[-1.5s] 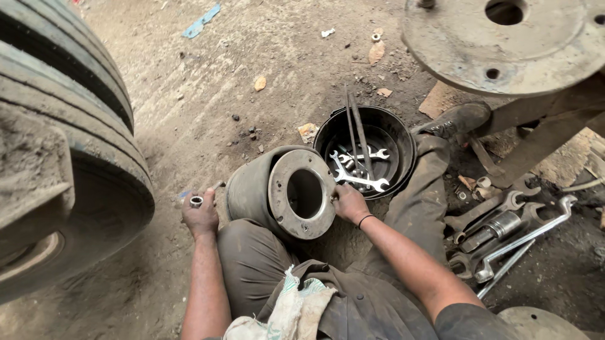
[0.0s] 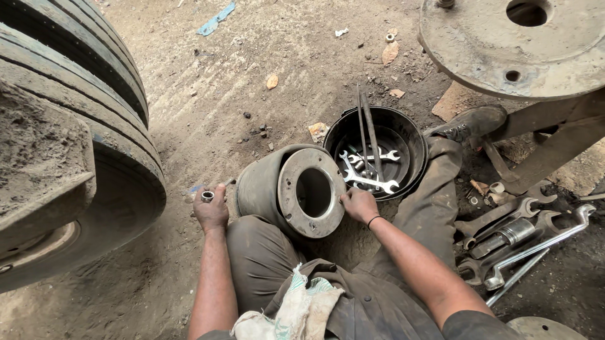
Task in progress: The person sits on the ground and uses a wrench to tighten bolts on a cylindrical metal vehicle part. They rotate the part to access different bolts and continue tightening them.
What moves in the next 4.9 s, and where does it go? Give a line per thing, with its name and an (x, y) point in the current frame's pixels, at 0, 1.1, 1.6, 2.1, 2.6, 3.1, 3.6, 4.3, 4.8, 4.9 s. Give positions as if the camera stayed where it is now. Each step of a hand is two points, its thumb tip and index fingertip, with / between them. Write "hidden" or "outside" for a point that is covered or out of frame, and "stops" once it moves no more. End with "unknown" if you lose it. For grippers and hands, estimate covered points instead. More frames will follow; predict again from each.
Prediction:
long silver ring wrench: (208, 196) (205, 193) (206, 195) (208, 197) (209, 196) (209, 196) (207, 197) (270, 190) (216, 184) (221, 197)
left hand: (221, 185)/(218, 193) (218, 182)/(214, 191) (219, 184)/(214, 190) (222, 185)/(220, 192) (222, 185)/(219, 193) (222, 185)/(219, 193) (222, 187)/(219, 195) (277, 179)/(265, 184) (226, 182)/(220, 189) (229, 193)/(222, 200)

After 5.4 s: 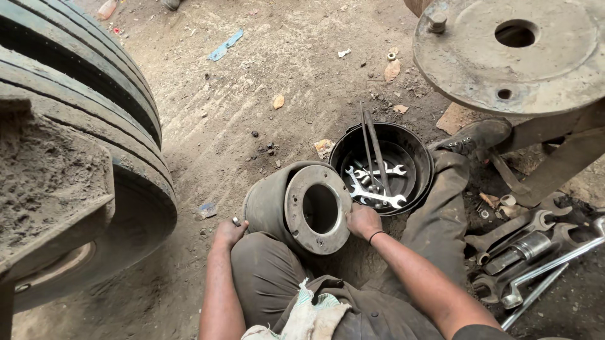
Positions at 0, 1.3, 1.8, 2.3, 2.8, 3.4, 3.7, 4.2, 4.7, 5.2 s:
long silver ring wrench: (235, 222) (234, 226) (222, 198) (246, 188) (231, 222) (237, 220) (237, 219) (231, 214) (232, 220) (233, 225)
left hand: (247, 224)/(238, 227) (247, 228)/(239, 234) (233, 196)/(221, 197) (260, 177)/(252, 185) (246, 223)/(237, 225) (250, 225)/(244, 227) (250, 224)/(243, 227) (249, 217)/(232, 222) (305, 192)/(286, 192) (251, 229)/(240, 235)
right hand: (346, 214)/(353, 212) (345, 217)/(352, 215) (344, 208)/(352, 203) (340, 214)/(349, 215) (339, 214)/(347, 215) (342, 215)/(347, 213) (343, 216)/(346, 212) (343, 208)/(348, 207) (331, 198)/(331, 200) (345, 222)/(345, 216)

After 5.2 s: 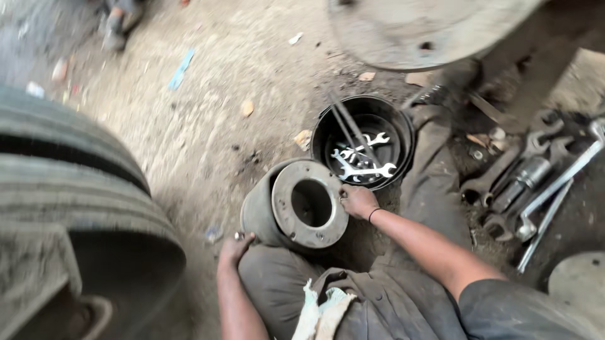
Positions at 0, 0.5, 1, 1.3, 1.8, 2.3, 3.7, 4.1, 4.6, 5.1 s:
grey cylindrical air spring with metal end plates: (295, 204) (295, 204) (295, 204) (295, 204) (295, 204) (295, 204) (295, 204) (295, 204) (276, 208) (277, 204)
long silver ring wrench: (238, 236) (233, 231) (240, 228) (238, 227) (198, 232) (201, 233) (219, 234) (223, 246) (235, 220) (240, 218)
black bucket of tools: (362, 144) (362, 144) (362, 144) (362, 144) (362, 144) (362, 144) (362, 144) (362, 144) (342, 141) (335, 95)
left hand: (256, 234)/(248, 242) (247, 231)/(242, 239) (253, 228)/(248, 231) (254, 229)/(247, 234) (221, 233)/(217, 237) (223, 233)/(219, 235) (233, 230)/(229, 235) (262, 200)/(248, 197) (272, 182)/(262, 162) (277, 181)/(267, 169)
right hand: (340, 199)/(339, 193) (335, 196)/(335, 188) (341, 197)/(348, 192) (342, 196)/(345, 192) (463, 185)/(473, 185) (472, 245)/(476, 245) (366, 193)/(372, 181) (346, 200)/(353, 203) (359, 177)/(359, 181) (382, 98)/(386, 102)

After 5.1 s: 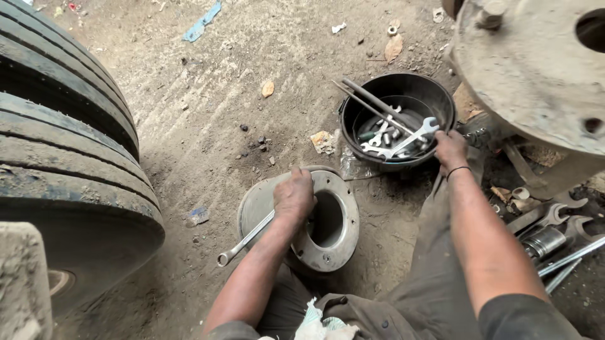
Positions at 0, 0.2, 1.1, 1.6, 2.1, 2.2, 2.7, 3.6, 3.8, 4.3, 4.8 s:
grey cylindrical air spring with metal end plates: (299, 217) (298, 213) (333, 184) (325, 192) (331, 204) (335, 217) (327, 228) (342, 224) (347, 213) (375, 214) (375, 212)
long silver ring wrench: (260, 227) (263, 220) (224, 198) (262, 202) (266, 223) (267, 221) (263, 229) (292, 204) (300, 235) (361, 234) (324, 214)
black bucket of tools: (397, 121) (404, 157) stops
left hand: (310, 197)/(303, 180) (310, 190)/(307, 172) (231, 194)/(227, 196) (265, 210)/(263, 213) (266, 188)/(259, 192) (267, 184)/(259, 189) (278, 189)/(271, 200) (299, 203)/(296, 205) (349, 207)/(339, 211) (415, 240)/(413, 238) (345, 205)/(336, 211)
right hand: (434, 134)/(435, 139) (396, 163)/(403, 159) (355, 169)/(368, 164) (354, 183)/(360, 179) (367, 225)/(372, 219) (373, 231)/(371, 229) (379, 210)/(364, 215) (402, 223)/(375, 220) (404, 217)/(381, 218) (419, 226)/(402, 228) (435, 223)/(417, 220)

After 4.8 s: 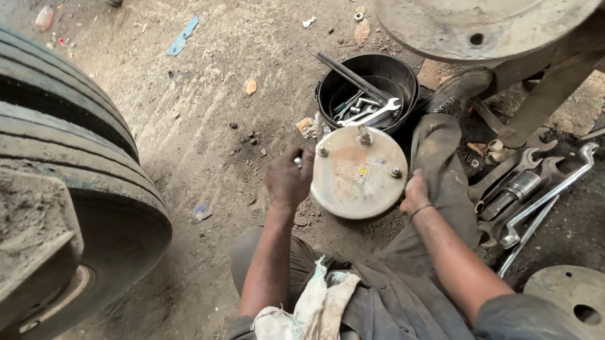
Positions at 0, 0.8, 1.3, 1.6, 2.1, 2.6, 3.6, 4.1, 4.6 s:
grey cylindrical air spring with metal end plates: (358, 174) (351, 170) (346, 170) (341, 172) (344, 172) (341, 179) (343, 173) (340, 171) (339, 177)
long silver ring wrench: (298, 162) (390, 212) (391, 218) (387, 218) (413, 209) (396, 146) (339, 206) (399, 212) (425, 145)
left hand: (313, 149)/(309, 160) (350, 157)/(351, 162) (368, 165)/(368, 165) (367, 169)/(367, 168) (368, 180)/(374, 167) (376, 187)/(368, 176) (397, 247)/(407, 229) (380, 167)/(376, 163) (376, 172)/(370, 170)
right hand: (413, 173)/(398, 175) (396, 222)/(390, 231) (391, 227)/(384, 232) (386, 226)/(381, 229) (409, 222)/(413, 220) (408, 137)/(424, 112) (336, 213)/(340, 203) (392, 233)/(396, 215) (453, 111)/(447, 130)

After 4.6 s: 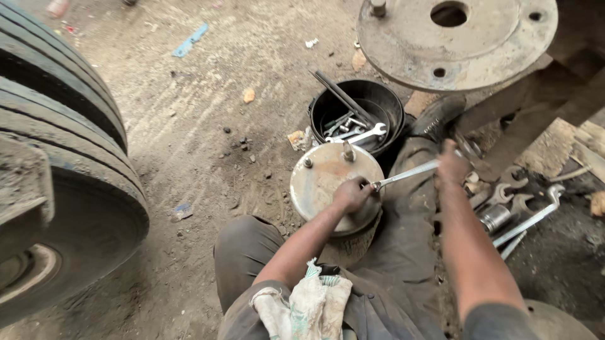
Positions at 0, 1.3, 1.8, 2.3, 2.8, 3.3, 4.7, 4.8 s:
long silver ring wrench: (421, 169) (412, 216) (360, 171) (351, 222) (422, 180) (333, 163) (342, 223) (370, 228)
left hand: (373, 187)/(366, 186) (372, 182)/(369, 177) (381, 226)/(377, 220) (382, 200)/(387, 185) (265, 175)/(258, 176) (257, 178)/(253, 180) (261, 189)/(255, 191) (261, 189)/(255, 190)
right hand: (449, 140)/(442, 158) (437, 224)/(434, 219) (348, 163)/(364, 154) (345, 222)/(354, 210) (460, 163)/(466, 172) (327, 180)/(340, 160) (332, 223)/(345, 217) (359, 228)/(365, 218)

